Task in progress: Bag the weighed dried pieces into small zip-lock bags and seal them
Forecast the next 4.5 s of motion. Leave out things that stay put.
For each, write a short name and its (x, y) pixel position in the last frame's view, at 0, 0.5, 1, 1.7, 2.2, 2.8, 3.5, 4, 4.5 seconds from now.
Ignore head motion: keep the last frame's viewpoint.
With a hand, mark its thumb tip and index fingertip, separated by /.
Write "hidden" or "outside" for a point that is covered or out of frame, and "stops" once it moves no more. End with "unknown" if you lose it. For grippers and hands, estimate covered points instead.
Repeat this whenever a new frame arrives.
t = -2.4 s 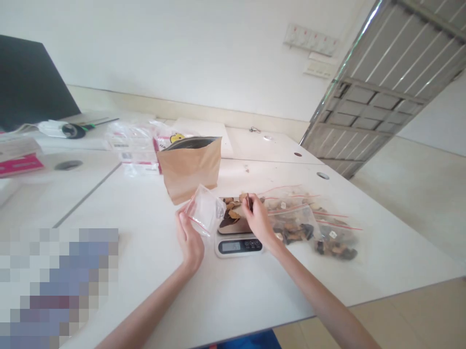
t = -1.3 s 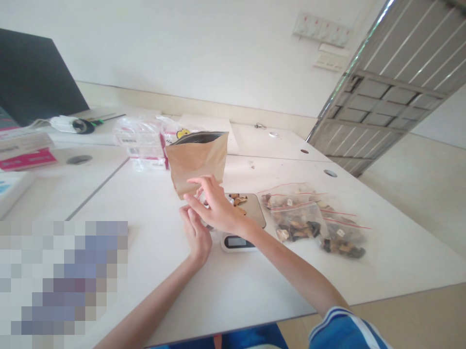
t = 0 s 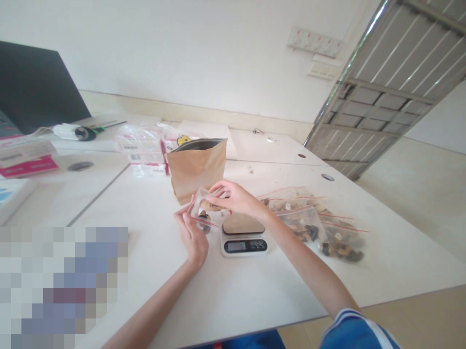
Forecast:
clear zip-lock bag with red seal: (206, 213) (203, 213) (216, 226) (228, 252) (232, 266) (236, 259) (236, 263) (237, 268) (240, 268)
handful of dried brown pieces: (210, 206) (203, 214) hidden hidden hidden hidden hidden hidden hidden
left hand: (185, 212)/(191, 207) (178, 210)/(188, 206) (186, 225)/(195, 209) (200, 237)/(203, 240) (206, 244)/(208, 246) (204, 247)/(205, 247) (210, 248)/(208, 250) (219, 249)/(216, 252) (219, 249)/(216, 254)
right hand: (207, 198)/(209, 196) (209, 191)/(207, 195) (217, 224)/(216, 223) (261, 241)/(248, 245) (266, 247)/(257, 238) (269, 239)/(262, 244) (263, 246)/(264, 248) (258, 249)/(252, 250) (259, 246)/(254, 249)

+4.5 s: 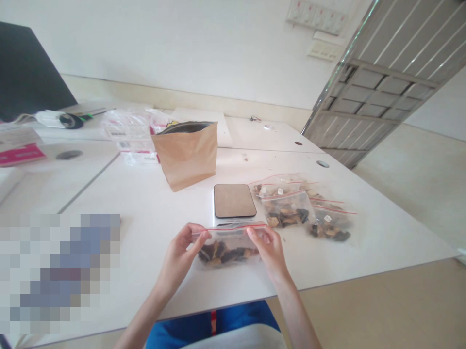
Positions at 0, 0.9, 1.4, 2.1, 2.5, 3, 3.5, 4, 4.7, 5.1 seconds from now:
clear zip-lock bag with red seal: (228, 247) (223, 247) (215, 254) (218, 259) (216, 254) (216, 255) (231, 250) (287, 254) (301, 228) (299, 229)
left hand: (208, 230)/(206, 235) (204, 235)/(206, 240) (212, 244)/(213, 245) (208, 251)/(209, 253) (214, 249)/(216, 247) (215, 247)/(217, 249) (217, 242)/(222, 244) (246, 240)/(259, 235) (176, 176)/(163, 169) (172, 184)/(169, 179)
right hand: (247, 227)/(243, 231) (240, 234)/(235, 226) (214, 243)/(219, 245) (223, 247)/(228, 245) (230, 239)/(231, 251) (221, 241)/(228, 249) (244, 236)/(248, 245) (307, 225)/(307, 231) (300, 216)/(291, 210) (301, 217)/(293, 211)

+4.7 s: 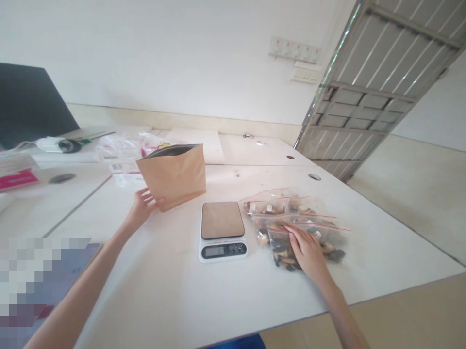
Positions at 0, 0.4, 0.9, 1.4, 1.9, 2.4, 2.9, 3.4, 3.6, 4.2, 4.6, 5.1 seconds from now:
clear zip-lock bag with red seal: (293, 248) (291, 249) (292, 249) (292, 249) (294, 253) (199, 239) (183, 232) (181, 245) (186, 245) (185, 244) (186, 245) (176, 229)
left hand: (164, 197)/(153, 190) (159, 206)/(158, 200) (165, 247)/(156, 229) (162, 252)/(160, 235) (158, 251)/(164, 243) (185, 228)/(198, 235) (166, 216)/(175, 225) (172, 220)/(170, 237) (173, 221)/(169, 240) (163, 217)/(171, 233) (175, 219)/(175, 233) (132, 239)/(135, 255)
right hand: (290, 235)/(282, 228) (291, 235)/(283, 229) (292, 236)/(286, 231) (293, 237)/(292, 230) (295, 234)/(294, 237) (180, 227)/(191, 231) (169, 222)/(175, 224) (163, 232)/(183, 239) (172, 232)/(189, 237) (160, 238)/(178, 240) (174, 231)/(181, 243) (194, 202)/(209, 211)

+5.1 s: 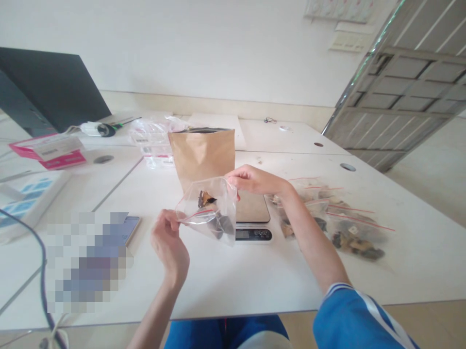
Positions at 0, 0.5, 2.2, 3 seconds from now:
handful of dried brown pieces: hidden (204, 198) (205, 198) (199, 97)
left hand: (170, 215)/(174, 229) (192, 193)/(207, 189) (202, 201)/(209, 200) (202, 199)/(210, 196)
right hand: (228, 185)/(242, 195) (226, 184)/(237, 188) (206, 201)/(202, 202) (195, 99)/(191, 93)

